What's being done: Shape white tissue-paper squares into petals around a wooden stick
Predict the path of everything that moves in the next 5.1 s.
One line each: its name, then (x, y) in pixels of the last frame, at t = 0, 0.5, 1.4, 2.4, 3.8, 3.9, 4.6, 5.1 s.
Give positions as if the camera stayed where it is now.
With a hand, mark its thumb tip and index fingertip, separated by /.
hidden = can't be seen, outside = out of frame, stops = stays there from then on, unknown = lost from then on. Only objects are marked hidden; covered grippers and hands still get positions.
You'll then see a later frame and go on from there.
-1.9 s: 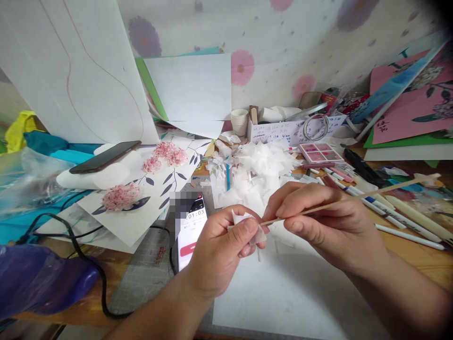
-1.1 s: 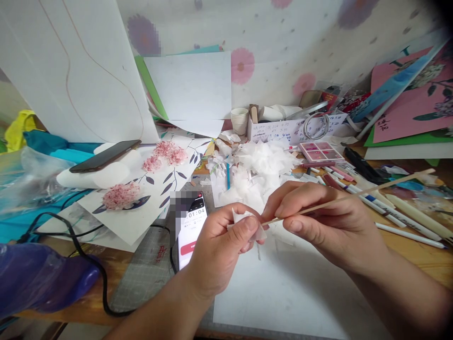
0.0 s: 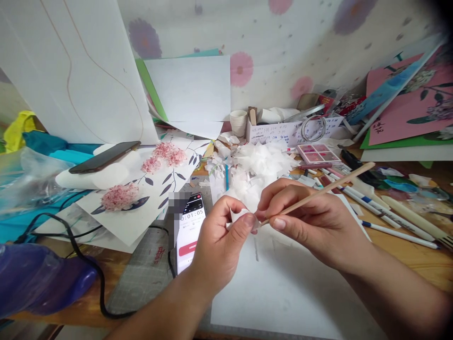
flat wooden stick: (316, 195) (304, 188) (302, 185) (303, 185) (301, 171) (302, 168) (305, 176) (306, 167)
small stack of white tissue squares: (246, 222) (252, 219) (251, 216) (249, 213) (252, 212) (252, 212) (259, 213) (252, 211)
left hand: (249, 214)/(246, 222) (246, 206)/(244, 205) (258, 219)/(250, 220) (247, 214)/(250, 221) (254, 209)/(249, 220) (254, 209)/(248, 220) (256, 209)/(250, 227) (249, 207)/(244, 218)
right hand: (267, 223)/(264, 231) (266, 212)/(267, 218) (265, 210)/(269, 215) (264, 207)/(268, 214) (282, 186)/(282, 188) (283, 184)/(284, 186) (273, 197)/(275, 199) (279, 180)/(282, 183)

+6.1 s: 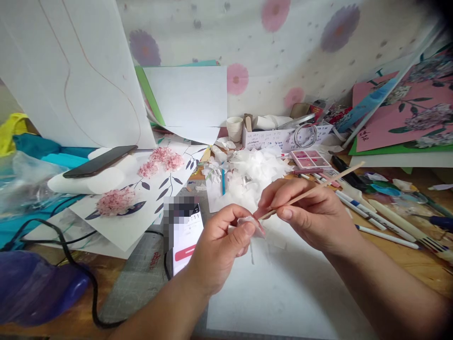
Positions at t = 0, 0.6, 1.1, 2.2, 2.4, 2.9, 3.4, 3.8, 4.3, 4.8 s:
flat wooden stick: (311, 191) (319, 198) (318, 200) (315, 201) (315, 201) (311, 201) (310, 201) (309, 199) (307, 200) (302, 191)
small stack of white tissue squares: (251, 225) (247, 224) (246, 224) (246, 222) (245, 221) (240, 219) (240, 218) (241, 218) (242, 218) (243, 226)
left hand: (254, 223)/(254, 229) (250, 218)/(250, 228) (250, 216)/(249, 228) (247, 216)/(246, 225) (246, 216)/(245, 225) (247, 215)/(248, 220) (245, 215)/(246, 219) (245, 215)/(244, 221) (244, 213)/(242, 214) (261, 226)/(250, 220)
right hand: (279, 215)/(276, 212) (277, 224)/(276, 221) (275, 225)/(276, 225) (270, 224)/(269, 225) (270, 224)/(269, 226) (267, 224)/(265, 226) (265, 223)/(259, 228) (265, 222)/(262, 230) (265, 224)/(261, 231) (264, 212)/(263, 216)

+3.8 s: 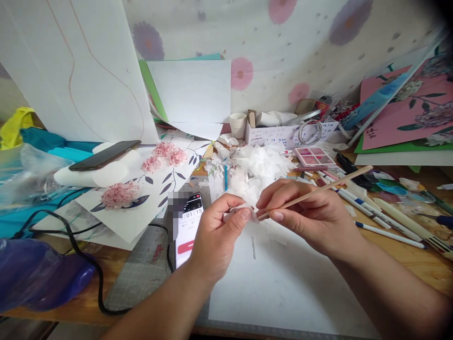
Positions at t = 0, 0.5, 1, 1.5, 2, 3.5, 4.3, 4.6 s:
flat wooden stick: (315, 193) (313, 194) (307, 185) (306, 188) (305, 190) (315, 166) (298, 182) (301, 178)
small stack of white tissue squares: (244, 212) (244, 213) (246, 219) (244, 218) (244, 218) (237, 200) (251, 212) (248, 212)
left hand: (248, 209)/(247, 215) (247, 207)/(245, 208) (264, 220)/(253, 214) (252, 214)/(252, 212) (251, 213)/(254, 214) (236, 203)/(234, 213) (263, 215)/(257, 201) (258, 214)/(251, 209)
right hand: (269, 216)/(266, 223) (269, 218)/(265, 224) (268, 206)/(266, 210) (264, 207)/(262, 210) (263, 208)/(263, 212) (301, 174)/(302, 178) (276, 201)/(278, 203) (276, 200)/(279, 200)

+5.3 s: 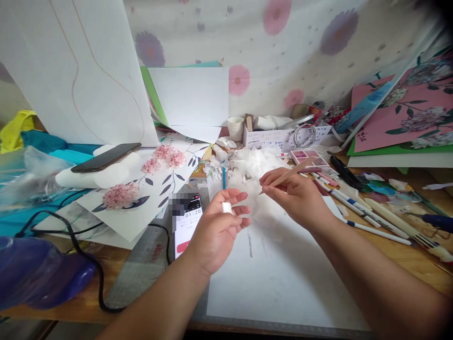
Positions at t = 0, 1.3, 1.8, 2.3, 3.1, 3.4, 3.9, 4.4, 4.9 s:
flat wooden stick: (290, 176) (303, 184) (302, 185) (304, 184) (304, 185) (302, 186) (299, 191) (295, 188) (294, 184)
small stack of white tissue squares: (227, 207) (240, 205) (239, 205) (241, 208) stops
left hand: (243, 214)/(239, 196) (243, 205)/(243, 206) (241, 206)/(244, 204) (244, 209)/(246, 213) (247, 210)/(243, 207) (242, 207)/(230, 204) (247, 208)/(244, 217) stops
right hand: (262, 189)/(264, 193) (268, 200)/(269, 200) (266, 203)/(267, 203) (270, 202)/(272, 201) (268, 205)/(269, 204) (264, 206)/(266, 206) (260, 207)/(259, 212) (259, 204)/(258, 207) (261, 202)/(261, 201)

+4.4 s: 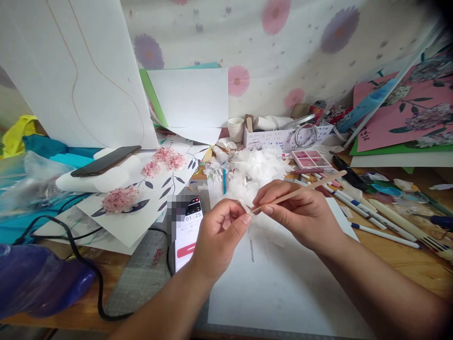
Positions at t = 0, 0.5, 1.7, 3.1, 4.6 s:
flat wooden stick: (299, 192) (298, 188) (295, 190) (288, 191) (305, 167)
small stack of white tissue squares: (245, 209) (245, 211) (244, 210) (241, 215) (260, 189)
left hand: (249, 214)/(246, 223) (248, 214)/(246, 220) (245, 215)/(245, 224) (248, 218)/(245, 216) (253, 230)/(255, 228)
right hand: (261, 208)/(260, 211) (263, 207)/(263, 206) (261, 207)/(261, 207) (257, 206)/(258, 210) (280, 176)/(281, 178)

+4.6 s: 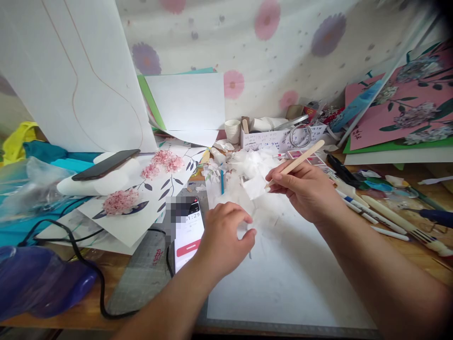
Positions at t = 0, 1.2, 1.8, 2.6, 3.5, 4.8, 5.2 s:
flat wooden stick: (295, 165) (289, 178) (290, 179) (292, 181) (300, 194) (300, 195) (299, 199)
small stack of white tissue squares: (255, 187) (243, 209) (242, 210) (240, 211) (235, 210) stops
left hand: (249, 228)/(252, 225) (242, 213)/(237, 203) (242, 213)/(240, 205) (241, 208)/(242, 212) (234, 203)/(239, 211) (236, 202)/(237, 210) (234, 199)/(235, 205)
right hand: (272, 174)/(274, 176) (262, 192)/(264, 194) (263, 192)/(264, 193) (264, 197)/(265, 195) (258, 211)/(256, 206) (257, 211)/(255, 209) (255, 217)/(252, 217)

